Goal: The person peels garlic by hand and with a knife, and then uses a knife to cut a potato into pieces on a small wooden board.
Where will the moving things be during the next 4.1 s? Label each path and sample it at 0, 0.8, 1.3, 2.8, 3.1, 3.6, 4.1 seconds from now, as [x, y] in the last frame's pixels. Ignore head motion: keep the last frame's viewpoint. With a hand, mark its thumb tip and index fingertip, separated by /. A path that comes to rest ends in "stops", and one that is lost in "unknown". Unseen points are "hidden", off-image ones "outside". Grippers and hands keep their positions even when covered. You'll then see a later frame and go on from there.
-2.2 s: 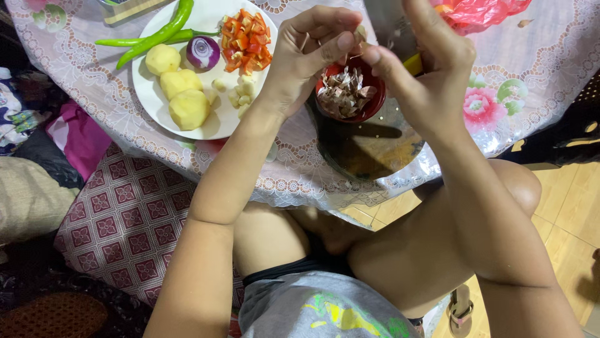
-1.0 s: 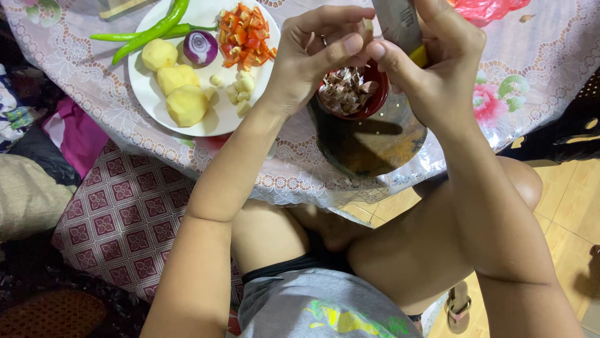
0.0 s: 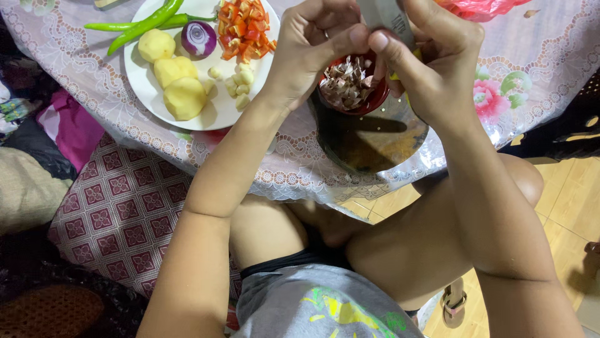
kitchen knife with yellow and black handle: [396, 26] [401, 24] [405, 23] [423, 16] [420, 15] [405, 23] [412, 20]
garlic clove: [369, 30] [371, 27] [372, 26] [367, 10] [360, 5] [362, 13] [371, 22]
left hand: [360, 37]/[364, 14] [363, 43]/[366, 16] [365, 42]/[368, 16] [355, 27]/[355, 10] [345, 16]/[351, 17] [349, 24]/[354, 20] [357, 30]/[363, 11]
right hand: [377, 35]/outside [376, 33]/outside [378, 30]/outside [396, 22]/[403, 3] [400, 27]/[407, 15] [418, 5]/[404, 11] [390, 22]/[394, 2]

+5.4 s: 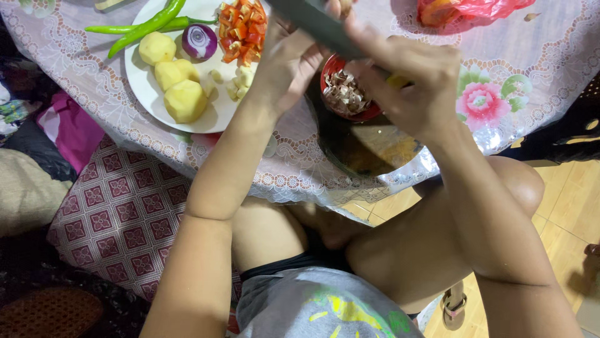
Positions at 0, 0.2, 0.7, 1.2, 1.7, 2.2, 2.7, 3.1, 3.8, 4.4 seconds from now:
kitchen knife with yellow and black handle: [345, 42] [410, 30] [402, 23] [403, 27] [394, 32] [391, 35] [401, 27] [405, 29] [399, 33] [391, 37]
garlic clove: hidden hidden [361, 20] [366, 27] [363, 32] [365, 32] [367, 31] [365, 22] [367, 36] hidden
left hand: [324, 22]/[330, 5] [319, 9]/[325, 1] [345, 33]/[350, 8] [354, 40]/[359, 18] [356, 39]/[358, 18] [357, 49]/[357, 36] [355, 37]/[361, 13] [351, 29]/[355, 9] [354, 38]/[362, 20] [357, 37]/[364, 25]
right hand: [359, 67]/[362, 30] [382, 48]/[397, 3] [388, 34]/outside [378, 42]/outside [373, 43]/outside [370, 49]/outside [382, 31]/outside [397, 27]/outside [370, 52]/outside [369, 49]/outside

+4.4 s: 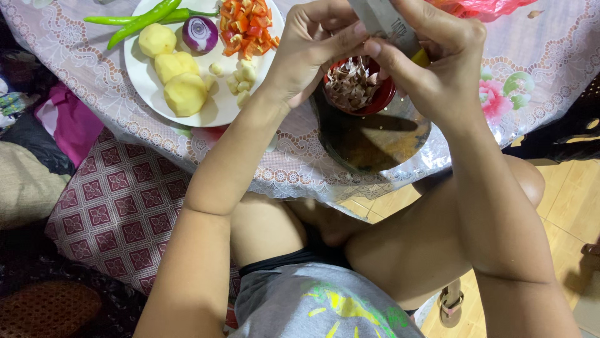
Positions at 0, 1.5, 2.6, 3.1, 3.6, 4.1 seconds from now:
kitchen knife with yellow and black handle: [396, 32] [412, 26] [407, 25] [414, 28] stops
left hand: [361, 32]/[369, 20] [361, 32]/[367, 13] [360, 28]/[364, 7] [358, 28]/[360, 9] [359, 26]/[357, 3] [264, 8]/[249, 9]
right hand: [374, 44]/outside [384, 27]/[397, 12] [385, 24]/[390, 1] [388, 14]/[391, 4] [393, 15]/[396, 10] [389, 36]/[398, 37]

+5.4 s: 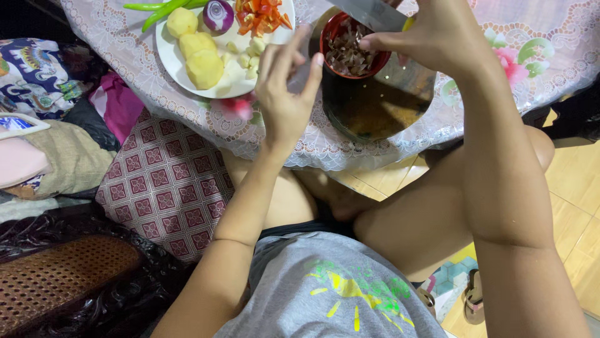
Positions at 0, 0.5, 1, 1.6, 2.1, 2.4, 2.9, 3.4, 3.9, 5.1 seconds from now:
kitchen knife with yellow and black handle: [382, 16] [416, 16] [440, 43] [465, 71] [461, 87] [459, 91] [429, 94] [417, 88] [464, 49] outside
garlic clove: hidden [379, 70] [379, 70] [392, 89] [396, 90] [388, 79] [392, 81] [392, 76] hidden outside
small red bowl of garlic peels: [354, 45] [330, 37] [342, 40] stops
left hand: [320, 57]/[310, 33] [300, 40]/[303, 31] [364, 86]/[358, 80] [378, 89]/[384, 75] [401, 90]/[398, 76] [394, 84]/[390, 63] [391, 81]/[390, 74] [391, 81]/[389, 80] [373, 69]/[370, 52] outside
right hand: [364, 41]/outside outside/[421, 11] [447, 3]/[449, 22] [482, 95]/[482, 70] [481, 109]/[479, 85] [478, 110]/[478, 85] [451, 122]/[439, 83] [442, 118]/[425, 83] [470, 69]/[476, 19] outside

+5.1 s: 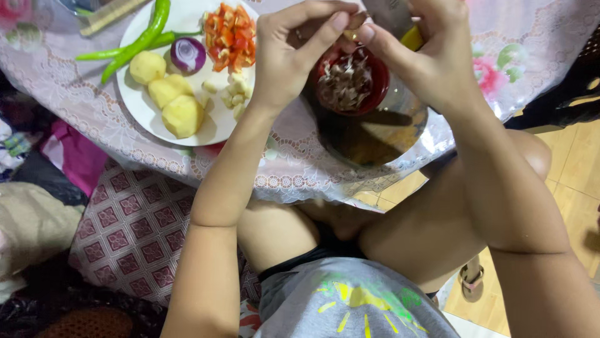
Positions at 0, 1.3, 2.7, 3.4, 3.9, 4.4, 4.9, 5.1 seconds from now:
kitchen knife with yellow and black handle: [396, 19] [388, 41] [368, 45] [374, 36] [388, 28] [387, 29] [374, 31] [373, 36]
garlic clove: [354, 26] [354, 40] hidden [349, 31] stops
left hand: [339, 23]/[349, 10] [346, 52]/[343, 32] [300, 25]/[303, 5] [336, 33]/[333, 22] [335, 34]/[337, 27] [337, 37]/[341, 21] [338, 35]/[338, 22] [311, 18]/[311, 5]
right hand: [372, 33]/[374, 13] [371, 49]/[372, 35] [353, 87]/[350, 42] [373, 16]/[366, 33] [359, 33]/[361, 25] [356, 40]/[361, 24] [360, 41]/[356, 33] [360, 52]/[374, 43]

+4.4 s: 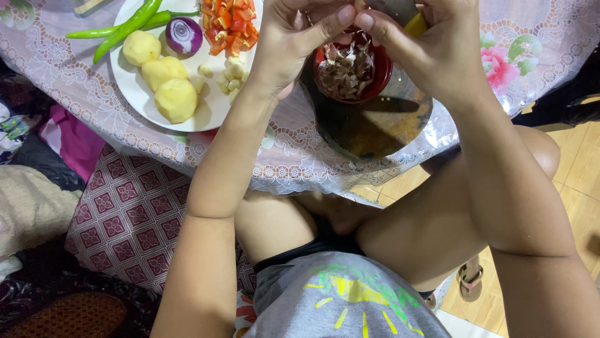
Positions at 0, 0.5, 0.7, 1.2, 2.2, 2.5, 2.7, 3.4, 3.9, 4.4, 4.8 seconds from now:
kitchen knife with yellow and black handle: [398, 9] [385, 11] [383, 18] [399, 11] [364, 17] [396, 15] [402, 11] [394, 14] [393, 20] [388, 12] [388, 15]
garlic clove: [359, 8] [356, 8] [355, 9] [353, 9] [346, 14] [344, 16] [351, 12] [356, 17] [358, 18] [352, 17] hidden
left hand: [345, 18]/[350, 0] [346, 15]/[346, 2] outside [334, 10]/outside [335, 15]/[338, 7] [324, 7]/[326, 3] [331, 11]/[336, 1] [350, 31]/[349, 8] [345, 30]/[344, 15] [345, 33]/[347, 12] [307, 2]/outside
right hand: [365, 20]/[371, 3] [370, 23]/[365, 13] [368, 35]/[383, 26] [370, 20]/[376, 13] [356, 30]/[360, 10] [375, 32]/[382, 21] [403, 25]/outside [364, 12]/[369, 15] [370, 10]/[370, 20] [369, 17]/[363, 20] [368, 28]/[367, 27]

